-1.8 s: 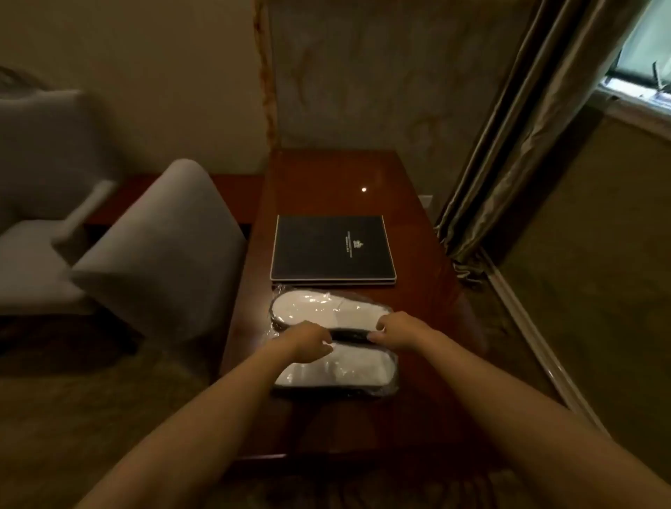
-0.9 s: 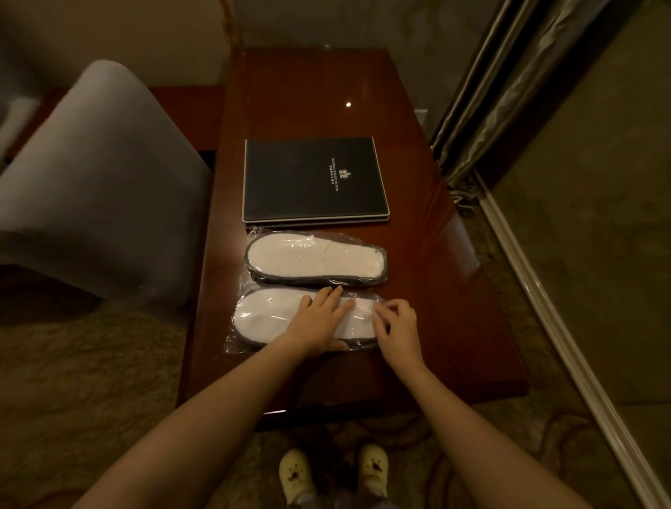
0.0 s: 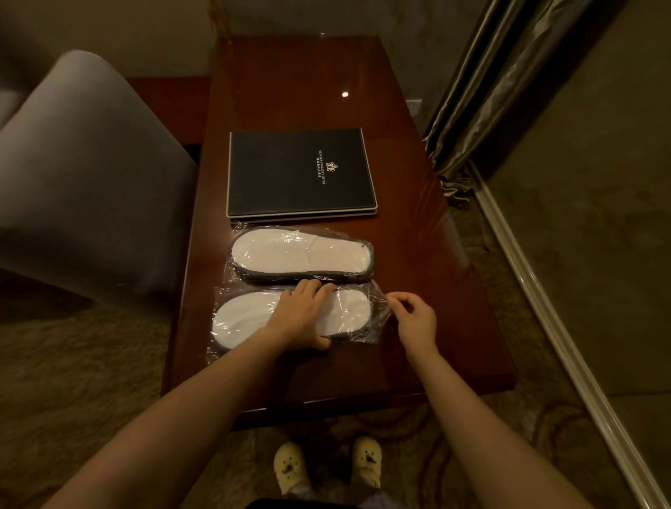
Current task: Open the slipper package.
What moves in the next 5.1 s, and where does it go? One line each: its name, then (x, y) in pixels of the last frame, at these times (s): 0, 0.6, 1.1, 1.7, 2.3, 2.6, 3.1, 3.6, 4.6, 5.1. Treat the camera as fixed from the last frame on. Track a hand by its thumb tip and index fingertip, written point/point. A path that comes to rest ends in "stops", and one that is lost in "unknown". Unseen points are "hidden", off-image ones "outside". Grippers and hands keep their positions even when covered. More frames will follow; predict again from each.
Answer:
white slipper with dark trim: (294, 318) (312, 306) (312, 309) (296, 308) (329, 300) (328, 293) (349, 288) (371, 252) (375, 278) (356, 256)
clear plastic wrapper: (298, 319) (318, 309) (324, 311) (294, 311) (296, 306) (299, 302) (297, 298) (312, 266) (252, 271) (291, 311)
left hand: (331, 342)/(332, 282) (346, 330)/(341, 263) (345, 336)/(341, 262) (332, 332)/(321, 258) (332, 329)/(323, 256) (308, 307)/(300, 255) (294, 293)/(297, 280) (335, 304)/(321, 262) (263, 293)/(275, 257) (316, 340)/(316, 301)
right hand: (391, 298)/(386, 295) (393, 291)/(393, 290) (403, 253)/(399, 252) (356, 268)/(356, 269) (365, 266)/(360, 247) (356, 244)/(348, 240) (364, 222)/(355, 224) (397, 193)/(388, 198) (386, 253)/(387, 245) (389, 249)/(387, 236)

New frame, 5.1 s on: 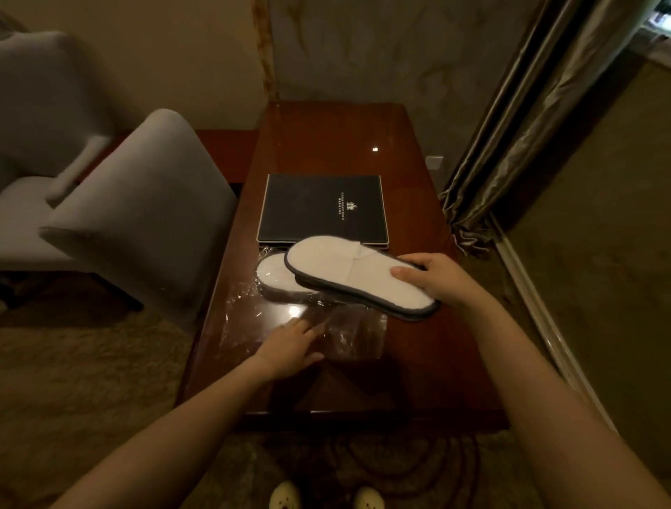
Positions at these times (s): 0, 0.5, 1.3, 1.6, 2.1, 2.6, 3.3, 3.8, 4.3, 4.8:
white slipper with dark trim: (360, 273) (333, 338) stops
pair of white slippers: (288, 277) (288, 277) (288, 277) (334, 217) (354, 139) (340, 172) (318, 210) (304, 222) (308, 253) hidden
clear plastic wrapper: (302, 325) (301, 373) stops
clear plastic wrapper: (286, 278) (286, 278) (286, 278) (337, 202) (368, 105) (343, 179) (316, 221) (296, 237) (267, 263) (270, 264)
left hand: (321, 353)/(325, 319) (292, 328)/(300, 325) (336, 300)/(345, 256) (337, 304)/(345, 260) (335, 262)/(333, 207) (322, 254)/(312, 193) (318, 283)/(309, 213) (313, 285)/(305, 206) (289, 238)/(288, 223) (311, 241)/(312, 226)
right hand: (389, 270)/(390, 261) (366, 338)/(364, 319) (370, 281)/(379, 276) (382, 277)/(380, 278) (403, 222)/(397, 221) (377, 237)/(375, 235) (365, 216)/(351, 224) (362, 212)/(355, 205) (385, 214)/(375, 212) (347, 242)/(342, 233)

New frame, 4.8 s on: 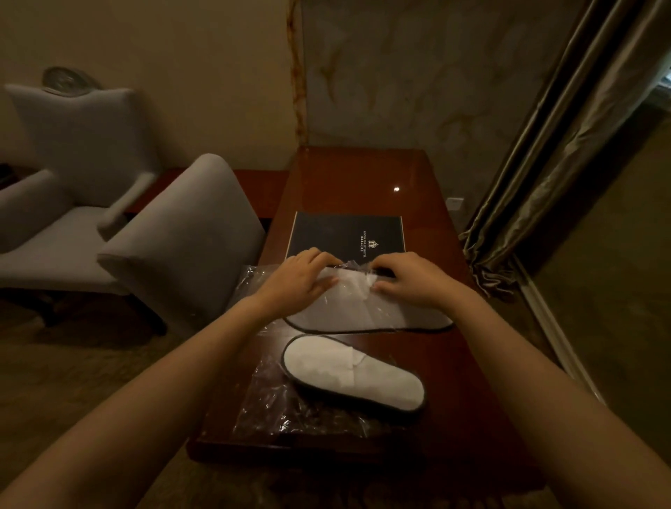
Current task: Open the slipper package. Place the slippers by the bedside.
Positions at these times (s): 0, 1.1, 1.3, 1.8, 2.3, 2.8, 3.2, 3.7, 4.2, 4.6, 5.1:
white slipper with dark trim: (353, 374) (353, 374) (353, 374) (353, 373) (358, 331) (139, 311) outside outside outside outside outside
white slipper with dark trim: hidden hidden hidden (371, 413) (381, 383) (226, 357) outside outside outside outside outside
pair of white slippers: (365, 302) (432, 308) (436, 311) (397, 340) (396, 303) (208, 262) outside outside outside outside outside
clear plastic wrapper: (309, 298) (336, 284) (344, 286) (327, 289) (327, 289) (327, 289) (327, 289) hidden hidden hidden hidden
left hand: (335, 277)/(336, 263) (348, 293)/(352, 281) (353, 306)/(358, 286) (318, 352)/(289, 346) (322, 303)/(317, 300) (104, 273)/(118, 274) outside outside outside outside outside
right hand: (369, 280)/(365, 271) (447, 300)/(452, 294) (452, 304)/(456, 299) (410, 331)/(411, 325) (411, 295)/(409, 290) (221, 247)/(223, 257) outside outside outside outside outside

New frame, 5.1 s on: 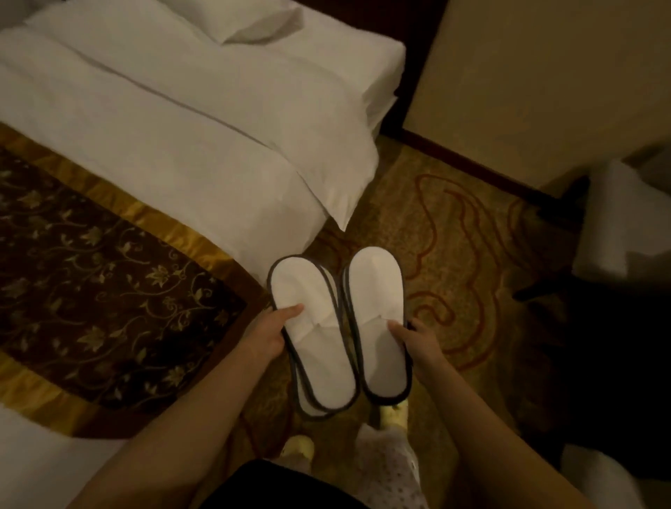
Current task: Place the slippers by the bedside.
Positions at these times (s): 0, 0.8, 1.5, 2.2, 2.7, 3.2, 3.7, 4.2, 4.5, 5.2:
white slipper with dark trim: (313, 333) (310, 338) (297, 353) (301, 337) (238, 315) (57, 399) outside hidden hidden hidden
white slipper with dark trim: (304, 394) (308, 376) (309, 369) hidden hidden hidden hidden hidden hidden hidden
pair of white slippers: (377, 323) (346, 276) (312, 317) (321, 307) (321, 307) hidden hidden hidden hidden hidden
left hand: (306, 307)/(303, 298) (291, 328)/(285, 328) (284, 349)/(274, 347) (291, 322)/(284, 315) (223, 282)/(212, 265) outside unknown
right hand: (389, 321)/(392, 322) (350, 283)/(351, 283) (318, 318)/(318, 316) (285, 308)/(273, 290) (225, 257)/(213, 255) (31, 326)/outside outside unknown

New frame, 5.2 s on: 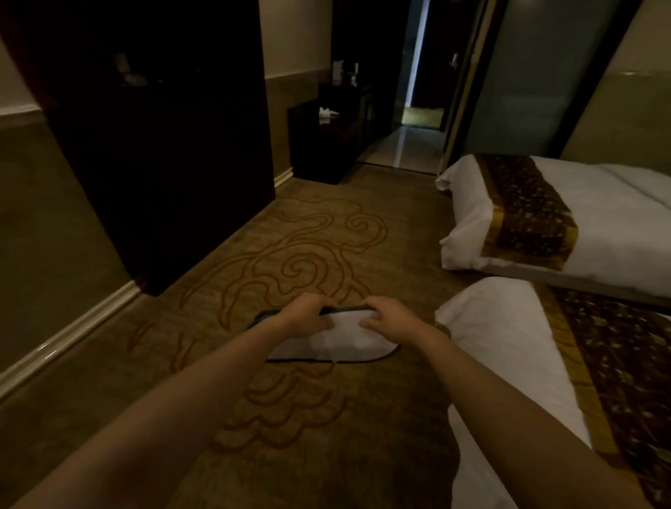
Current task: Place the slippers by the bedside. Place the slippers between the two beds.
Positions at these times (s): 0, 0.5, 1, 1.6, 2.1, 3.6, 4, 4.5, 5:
white slipper with dark trim: (327, 336) (375, 259) (403, 212) (447, 189) (495, 191) (636, 224) (613, 273) (598, 320) (593, 335)
left hand: (333, 322)/(335, 316) (383, 251)/(384, 251) (410, 206)/(410, 208) (454, 185)/(455, 188) (509, 187)/(508, 191) (630, 220)/(631, 225) (605, 264)/(604, 270) (576, 303)/(575, 307) (569, 307)/(569, 310)
right hand: (361, 319)/(359, 311) (400, 254)/(399, 253) (422, 210)/(421, 210) (463, 190)/(463, 191) (516, 190)/(515, 190) (635, 216)/(657, 222) (609, 264)/(625, 268) (597, 314)/(609, 313) (594, 329)/(605, 330)

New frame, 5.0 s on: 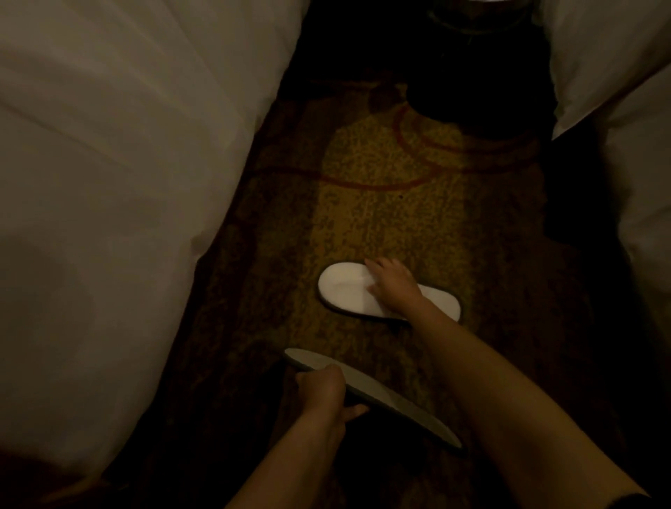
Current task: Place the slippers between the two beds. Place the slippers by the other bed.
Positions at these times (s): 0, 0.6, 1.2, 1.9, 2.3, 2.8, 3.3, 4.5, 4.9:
white slipper with dark trim: (372, 397) (365, 357) (370, 377) (377, 386) (380, 393) stops
left hand: (339, 373)/(331, 358) (328, 328)/(312, 337) (343, 414)/(333, 334) (351, 415)/(342, 339) (352, 316)/(324, 282) (361, 300)/(335, 277) (363, 308)/(341, 282) unknown
right hand: (369, 284)/(368, 256) (388, 368)/(377, 348) (365, 396)/(372, 342) (375, 420)/(380, 354) (392, 344)/(416, 294) (412, 319)/(425, 276) (417, 319)/(435, 275) unknown

